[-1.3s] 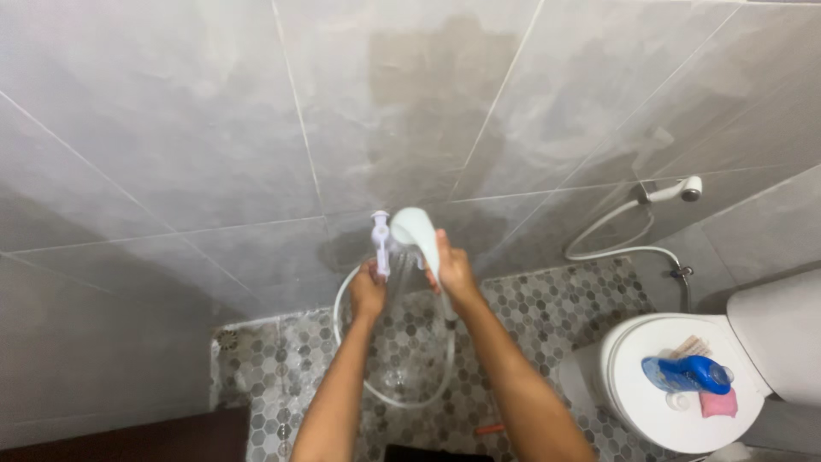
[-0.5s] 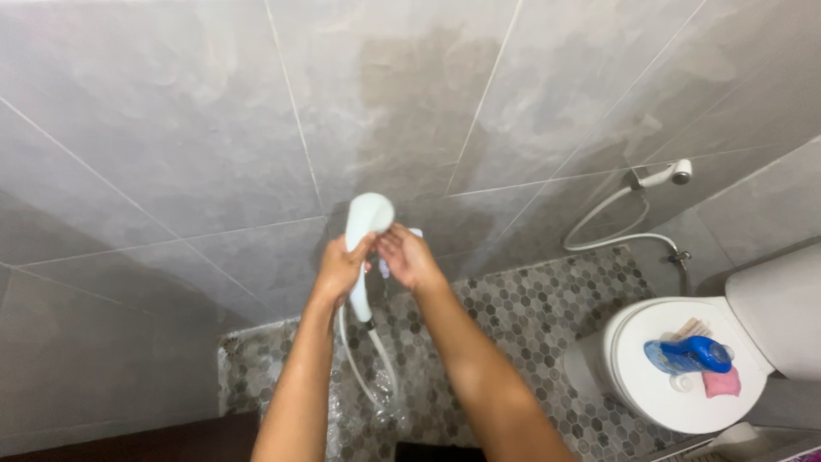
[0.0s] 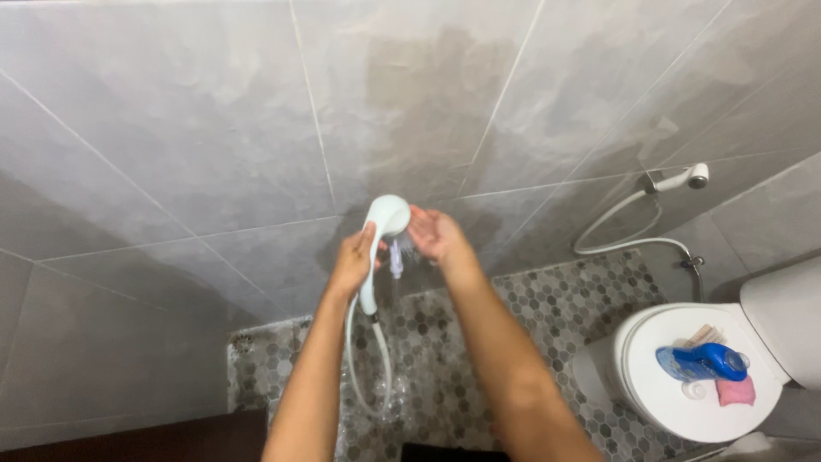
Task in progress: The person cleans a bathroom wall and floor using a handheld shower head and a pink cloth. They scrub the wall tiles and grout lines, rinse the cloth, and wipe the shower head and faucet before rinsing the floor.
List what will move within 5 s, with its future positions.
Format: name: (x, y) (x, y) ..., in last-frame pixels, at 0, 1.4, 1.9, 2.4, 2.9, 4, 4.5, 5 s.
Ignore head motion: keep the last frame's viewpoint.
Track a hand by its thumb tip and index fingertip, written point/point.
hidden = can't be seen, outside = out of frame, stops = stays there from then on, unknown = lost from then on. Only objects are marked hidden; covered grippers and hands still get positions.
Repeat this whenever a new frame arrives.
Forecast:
white handheld shower head: (384, 222) (361, 220) (367, 237) (500, 300) (549, 317) (498, 310) (499, 300) (516, 324)
pink cloth: (735, 391) (735, 391) (735, 391) (735, 391) (711, 380) (543, 275) (507, 282) (505, 303)
left hand: (375, 226)/(385, 245) (362, 230)/(358, 235) (370, 248)/(364, 251) (503, 318)/(490, 322) (548, 326)/(543, 332) (506, 330)/(498, 303) (501, 341)/(487, 317) (503, 354)/(493, 328)
right hand: (429, 210)/(410, 206) (427, 250)/(431, 255) (408, 260)/(415, 253) (577, 388)/(575, 388) (665, 387)/(674, 377) (498, 277)/(495, 271) (510, 279)/(503, 279) (498, 308)/(496, 301)

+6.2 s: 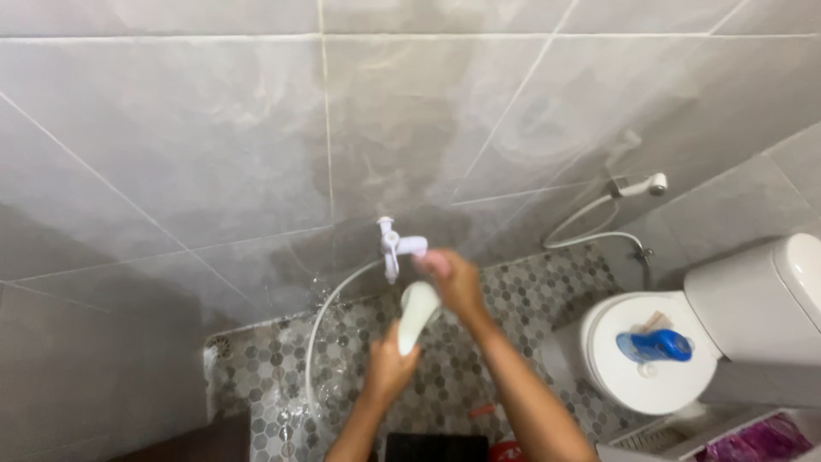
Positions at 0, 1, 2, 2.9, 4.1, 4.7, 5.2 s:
white handheld shower head: (417, 312) (367, 331) (367, 337) (348, 344) (385, 311) stops
pink cloth: (434, 263) (400, 232) (407, 241) hidden (440, 273) (429, 283) (432, 282)
left hand: (417, 345)/(405, 319) (367, 365)/(351, 345) (367, 372)/(354, 356) (349, 379)/(334, 362) (413, 294)/(412, 288) (418, 293)/(419, 283) (420, 290)/(419, 284)
right hand: (428, 255)/(422, 257) (413, 223)/(410, 223) (409, 249)/(408, 239) (413, 261)/(418, 254) (431, 272)/(430, 266) (427, 290)/(426, 280) (425, 288)/(426, 276)

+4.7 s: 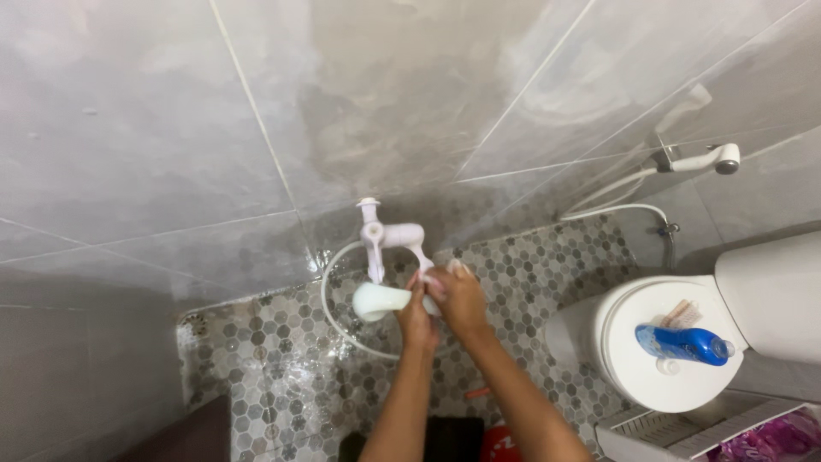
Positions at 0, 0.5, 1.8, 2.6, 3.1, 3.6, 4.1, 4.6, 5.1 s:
white handheld shower head: (381, 300) (380, 302) (376, 301) (377, 303) (338, 311) (339, 321) (331, 334) (249, 318) (293, 318)
pink cloth: (431, 278) (432, 279) (428, 279) (432, 271) (411, 284) (418, 242) (421, 236) (432, 241) (412, 311)
left hand: (419, 280)/(421, 269) (422, 278)/(420, 270) (416, 281)/(417, 272) (419, 293)/(417, 291) (373, 320)/(377, 336) (370, 337)/(371, 354) (357, 347)/(356, 359) (273, 342)/(266, 337) (309, 346)/(315, 351)
right hand: (429, 281)/(428, 269) (427, 279)/(428, 265) (425, 276)/(423, 267) (413, 255)/(414, 266) (404, 277)/(407, 265) (401, 249)/(403, 246) (395, 244)/(401, 240) (409, 238)/(418, 243) (408, 301)/(407, 320)

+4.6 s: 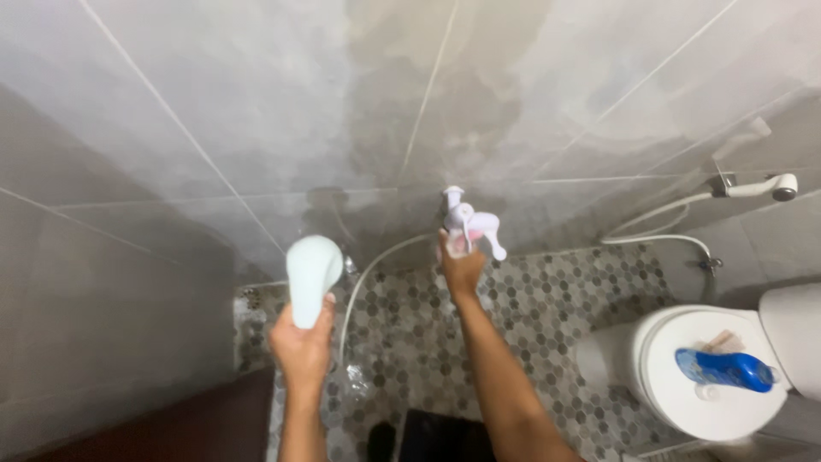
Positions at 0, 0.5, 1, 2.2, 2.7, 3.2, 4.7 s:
white handheld shower head: (310, 276) (344, 283) (347, 281) (378, 296) (392, 278) (422, 260) (420, 259)
pink cloth: (463, 240) (435, 308) (450, 240) (466, 230) (501, 187) (463, 212) (471, 224)
left hand: (329, 298)/(322, 295) (357, 308)/(359, 315) (355, 302)/(356, 303) (381, 315)/(373, 312) (392, 295)/(385, 290) (422, 270)/(413, 270) (422, 271)/(411, 271)
right hand: (442, 234)/(449, 241) (433, 297)/(429, 316) (438, 228)/(443, 225) (470, 237)/(472, 227) (481, 210)/(487, 200) (467, 224)/(470, 212) (478, 230)/(481, 220)

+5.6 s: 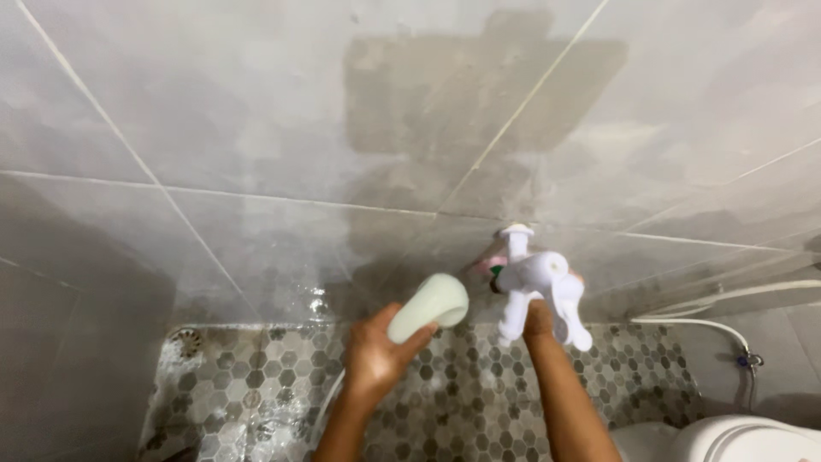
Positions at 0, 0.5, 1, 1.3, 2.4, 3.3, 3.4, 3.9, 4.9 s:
white handheld shower head: (432, 307) (408, 309) (458, 439) outside (539, 456) (342, 406) (358, 344) (401, 243) (419, 244)
pink cloth: (489, 263) (500, 243) (478, 457) outside outside (380, 442) (391, 381) (430, 276) (443, 281)
beige scrub brush: outside outside outside outside outside (525, 334) (501, 274) (487, 203) (528, 180)
left hand: (432, 326)/(414, 322) (403, 335)/(391, 326) outside outside outside (368, 449)/(361, 442) (379, 390)/(371, 383) (423, 277)/(412, 269) (431, 282)/(424, 275)
right hand: (521, 268)/(520, 256) (517, 274)/(516, 267) outside outside outside (484, 328)/(505, 316) (490, 295)/(510, 288) (509, 246)/(513, 240) (529, 233)/(538, 228)

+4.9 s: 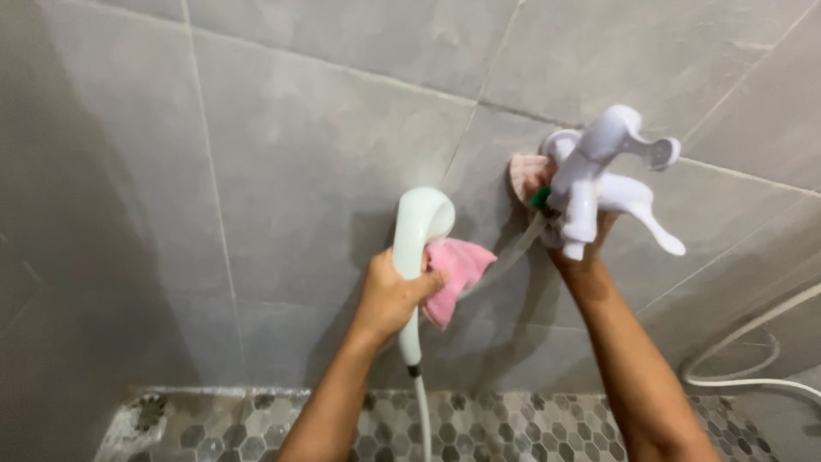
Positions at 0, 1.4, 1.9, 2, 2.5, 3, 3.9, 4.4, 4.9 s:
white handheld shower head: (418, 228) (404, 230) (394, 233) (396, 228) (393, 230) (383, 237) (390, 251) (377, 268) (494, 160)
pink cloth: (453, 275) (434, 281) (424, 284) (425, 281) (420, 282) (411, 289) (416, 300) (428, 319) (572, 267)
beige scrub brush: (531, 177) (489, 221) (489, 218) (496, 161) (454, 267) (493, 269) (448, 352) (531, 382) hidden
left hand: (438, 277)/(427, 271) (418, 283)/(410, 270) (409, 281)/(395, 272) (412, 281)/(396, 272) (409, 281)/(391, 272) (399, 287)/(385, 277) (405, 300)/(390, 291) (415, 329)/(393, 319) (544, 285)/(505, 225)
right hand: (549, 214)/(560, 204) (511, 237)/(518, 227) (517, 225)/(509, 212) (521, 218)/(518, 201) (468, 283)/(463, 266) (493, 280)/(486, 264) (451, 373)/(438, 352) (619, 231)/(605, 252) (484, 265)/(497, 268)

